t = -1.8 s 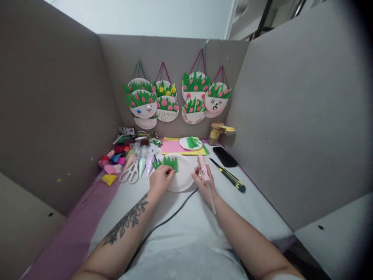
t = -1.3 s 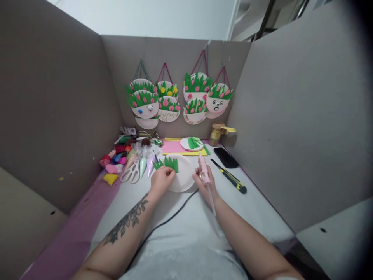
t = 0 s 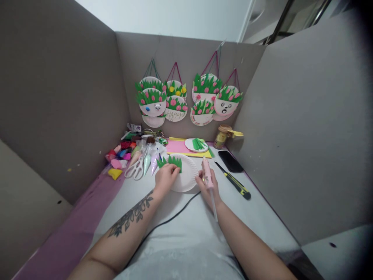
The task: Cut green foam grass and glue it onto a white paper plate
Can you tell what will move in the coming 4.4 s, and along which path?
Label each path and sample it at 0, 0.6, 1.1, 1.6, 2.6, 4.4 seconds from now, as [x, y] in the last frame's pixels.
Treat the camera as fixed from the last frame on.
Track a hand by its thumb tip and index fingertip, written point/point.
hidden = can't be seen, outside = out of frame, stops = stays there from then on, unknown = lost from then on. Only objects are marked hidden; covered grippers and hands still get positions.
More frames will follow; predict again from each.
white paper plate with green grass: [182, 173] [181, 174] [185, 166] [182, 164] [183, 178] [188, 179]
pink hot glue gun: [207, 173] [206, 173] [215, 171] [208, 170] [214, 170] [212, 177]
bunch of green foam grass blades: [199, 145] [199, 145] [199, 145] [199, 145] [199, 145] [197, 131]
left hand: [178, 168]/[178, 172] [177, 169]/[175, 172] [178, 168]/[167, 159] [180, 168]/[176, 162] [171, 169]/[169, 166] [197, 137]/[194, 136]
right hand: [196, 177]/[200, 170] [196, 177]/[201, 171] [201, 172]/[207, 169] [196, 173]/[200, 168] [204, 169]/[209, 168] [200, 176]/[200, 178]

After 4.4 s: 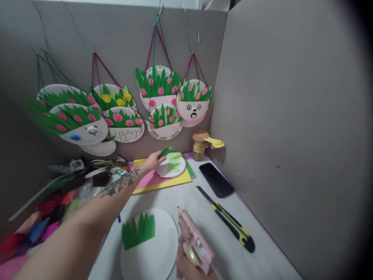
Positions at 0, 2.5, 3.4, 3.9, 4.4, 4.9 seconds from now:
pink hot glue gun: [195, 241] [177, 234] [189, 217] [178, 236] [178, 234] [207, 221]
bunch of green foam grass blades: [165, 152] outside [124, 272] outside outside [108, 265]
left hand: [167, 159]/[164, 159] [155, 270]/[151, 271] [139, 247]/[138, 255] [158, 274]/[158, 264] outside [130, 238]/[126, 242]
right hand: [175, 251]/[177, 246] [157, 248]/[167, 228] [178, 231]/[183, 221] [160, 253]/[168, 235] [161, 254]/[167, 233] [186, 223]/[197, 212]

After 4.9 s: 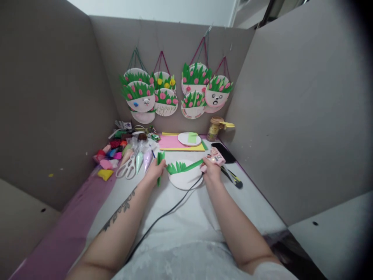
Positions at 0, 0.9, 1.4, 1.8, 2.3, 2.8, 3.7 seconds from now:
pink hot glue gun: [215, 159] [207, 158] [204, 160] [202, 160] [190, 163] [190, 164] hidden
long green foam grass blade: [194, 165] [177, 167] [172, 165] [172, 164] [174, 164] [174, 161] [166, 160]
left hand: [168, 161]/[165, 163] [176, 171]/[174, 172] [173, 169]/[171, 168] [173, 168]/[171, 167] [176, 166]/[173, 167] [174, 163]/[172, 166] [165, 160]/[165, 163]
right hand: [202, 157]/[209, 156] [197, 159]/[201, 158] [195, 161]/[198, 160] [192, 162]/[194, 159] [181, 168]/[184, 164] [178, 172]/[182, 166] unknown

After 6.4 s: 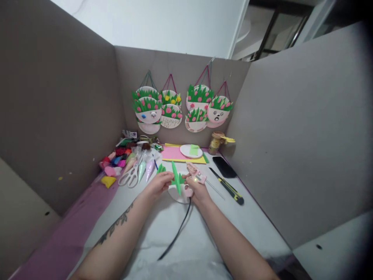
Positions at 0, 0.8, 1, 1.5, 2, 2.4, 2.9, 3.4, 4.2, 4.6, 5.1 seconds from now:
white paper plate with green grass: [183, 189] [183, 189] [183, 189] [183, 189] [185, 175] [185, 172] [186, 173] [185, 173] [182, 173] stops
pink hot glue gun: [196, 175] [200, 180] [201, 178] [210, 175] [210, 171] [207, 170] [206, 171] [205, 171] [203, 172] stops
long green foam grass blade: [176, 178] [185, 179] [184, 176] [168, 174] [168, 167] [176, 162] [181, 164] stops
left hand: [176, 176]/[172, 180] [188, 183]/[186, 178] [187, 182]/[186, 181] [167, 168]/[163, 171] [165, 164]/[161, 166] [176, 160]/[175, 164] [178, 165]/[178, 166] [181, 169]/[182, 170] stops
right hand: [185, 178]/[187, 176] [191, 177]/[194, 174] [189, 178]/[191, 175] [202, 178]/[203, 171] [200, 174]/[204, 168] [199, 174]/[203, 170] [198, 174]/[202, 170] [197, 175]/[201, 171] [194, 178]/[198, 173] stops

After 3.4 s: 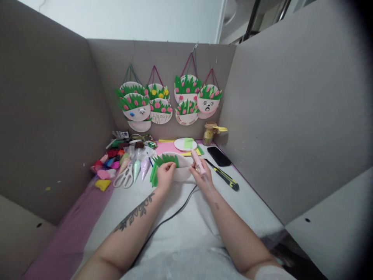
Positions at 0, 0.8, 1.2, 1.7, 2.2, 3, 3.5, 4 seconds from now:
white paper plate with green grass: [178, 167] [175, 168] [174, 168] [173, 168] [175, 168] [175, 168] [182, 165] [185, 168]
pink hot glue gun: [198, 163] [196, 165] [197, 166] [196, 167] [200, 164] [201, 164] [210, 163] [214, 164]
left hand: [175, 164]/[176, 165] [174, 163]/[173, 166] [173, 163]/[173, 165] [175, 163]/[173, 166] [173, 172]/[179, 168] [172, 175]/[177, 164] [162, 164]/[158, 158] [152, 172]/[149, 175]
right hand: [191, 168]/[194, 164] [188, 171]/[191, 166] [188, 171]/[190, 167] [187, 173]/[189, 168] [189, 169]/[193, 160] [189, 169]/[193, 161] [198, 165]/[204, 163] [202, 166]/[207, 164]

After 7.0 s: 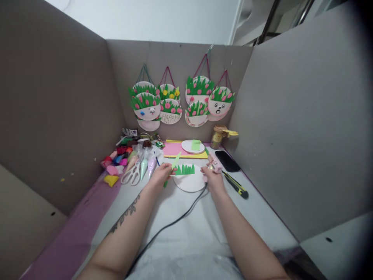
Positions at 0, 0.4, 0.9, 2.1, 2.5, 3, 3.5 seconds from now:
pink hot glue gun: [214, 166] [197, 171] [196, 173] [188, 182] [187, 183] stops
light green foam grass blade: [176, 161] [178, 170] [173, 171] hidden [168, 169] [166, 169] [165, 169]
left hand: [175, 169]/[171, 168] [182, 170]/[180, 171] [175, 166]/[174, 168] unknown
right hand: [201, 168]/[205, 165] [185, 175]/[187, 171] [187, 177]/[186, 175] [181, 189]/[180, 188] [181, 191]/[184, 194] stops

